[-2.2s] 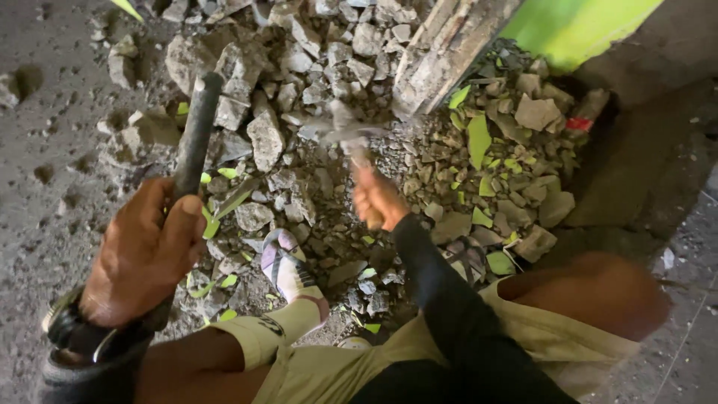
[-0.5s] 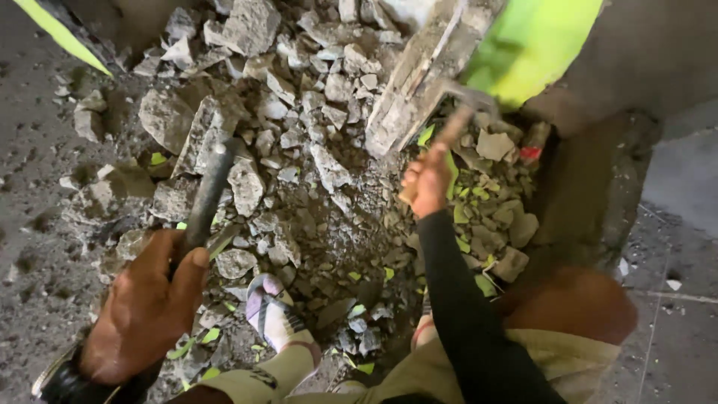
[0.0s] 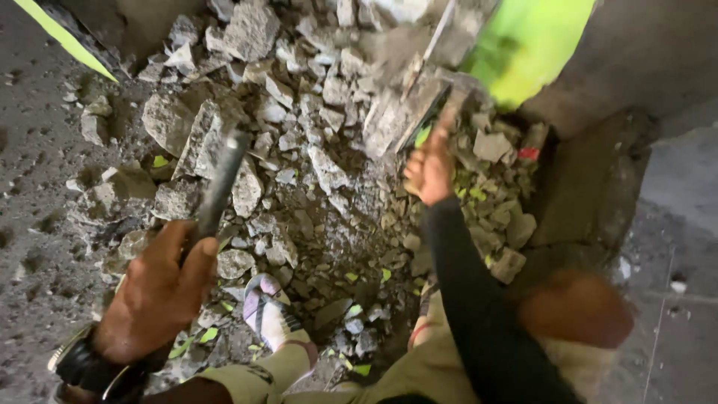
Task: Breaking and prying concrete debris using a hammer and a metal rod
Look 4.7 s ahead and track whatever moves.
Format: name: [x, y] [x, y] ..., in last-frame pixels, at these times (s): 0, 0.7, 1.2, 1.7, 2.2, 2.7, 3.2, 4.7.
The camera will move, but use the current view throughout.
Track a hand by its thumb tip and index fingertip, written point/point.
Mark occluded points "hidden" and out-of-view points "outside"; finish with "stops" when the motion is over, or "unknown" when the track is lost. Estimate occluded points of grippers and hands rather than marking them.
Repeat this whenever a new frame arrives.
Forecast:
claw hammer with wooden handle: [447, 119] [475, 103] [473, 104] [476, 98] [478, 91] [451, 96] [427, 95] [427, 75]
dark metal rod: [218, 193] [195, 196] [202, 200] [211, 194] [217, 192] [207, 182] [192, 193] [198, 180]
left hand: [210, 242]/[209, 250] [188, 247]/[187, 256] [195, 250]/[193, 249] [202, 239]/[199, 251] [206, 244]/[201, 252] [196, 239]/[190, 243] [182, 243]/[177, 244] [190, 230]/[185, 235]
right hand: [446, 129]/[427, 143] [469, 116]/[448, 132] [471, 117]/[448, 130] [471, 109]/[454, 118] [470, 105]/[462, 116] [444, 105]/[430, 111] [425, 98]/[415, 110] [420, 99]/[415, 111]

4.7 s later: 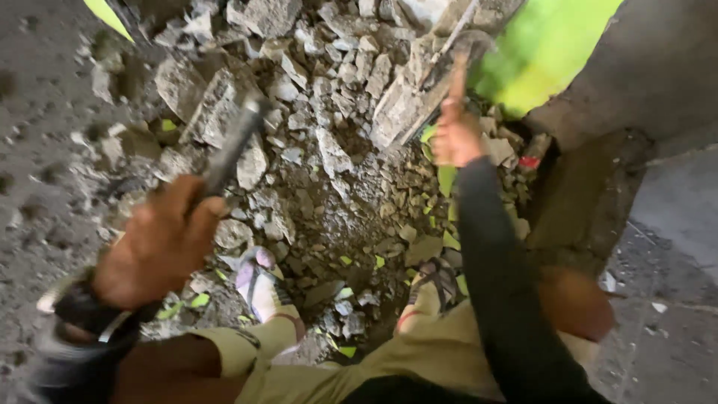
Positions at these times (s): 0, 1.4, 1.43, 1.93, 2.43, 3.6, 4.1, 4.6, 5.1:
claw hammer with wooden handle: [458, 83] [515, 65] [522, 65] [396, 97] [422, 66] [418, 93] [486, 35] [392, 113] [462, 32]
dark metal rod: [229, 155] [223, 177] [222, 179] [214, 166] [225, 177] [231, 169] [220, 168] [225, 157] [226, 158]
left hand: [215, 204]/[209, 208] [209, 218]/[206, 221] [209, 220]/[205, 220] [201, 209]/[198, 211] [212, 223]/[207, 220] [216, 215]/[210, 216] [204, 217]/[199, 216] [213, 206]/[210, 210] [213, 212]/[208, 213]
right hand: [447, 105]/[441, 116] [477, 99]/[473, 103] [478, 98]/[476, 101] [390, 131]/[389, 128] [417, 117]/[426, 105] [407, 128]/[406, 133] [495, 64]/[461, 84] [390, 134]/[391, 157] [453, 57]/[434, 82]

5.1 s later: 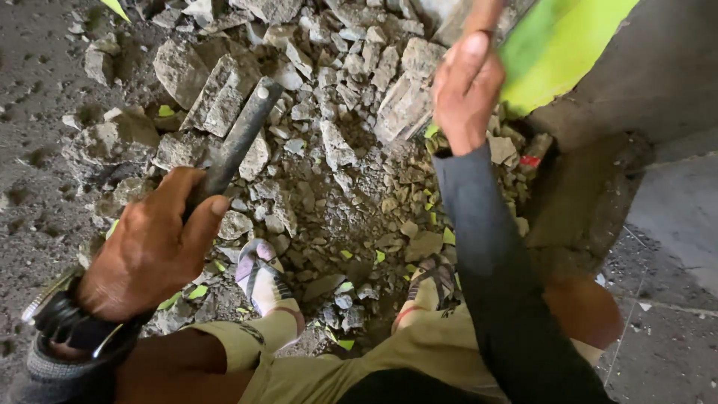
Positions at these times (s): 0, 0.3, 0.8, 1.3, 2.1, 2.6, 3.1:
claw hammer with wooden handle: [484, 17] [403, 133] [455, 159] [481, 134] [501, 136] [473, 112] [452, 106]
dark metal rod: [233, 146] [244, 153] [253, 160] [256, 148] [245, 156] [256, 155] [277, 148]
left hand: [219, 204]/[213, 204] [228, 207]/[225, 205] [234, 215]/[228, 213] [241, 197]/[232, 207] [228, 213]/[219, 222] [242, 212]/[234, 219] [260, 205]/[249, 209]
right hand: [473, 43]/[451, 70] [410, 136]/[409, 163] [450, 168]/[443, 185] [478, 140]/[472, 149] [490, 143]/[476, 151] [458, 129]/[453, 135] [434, 138]/[443, 123]

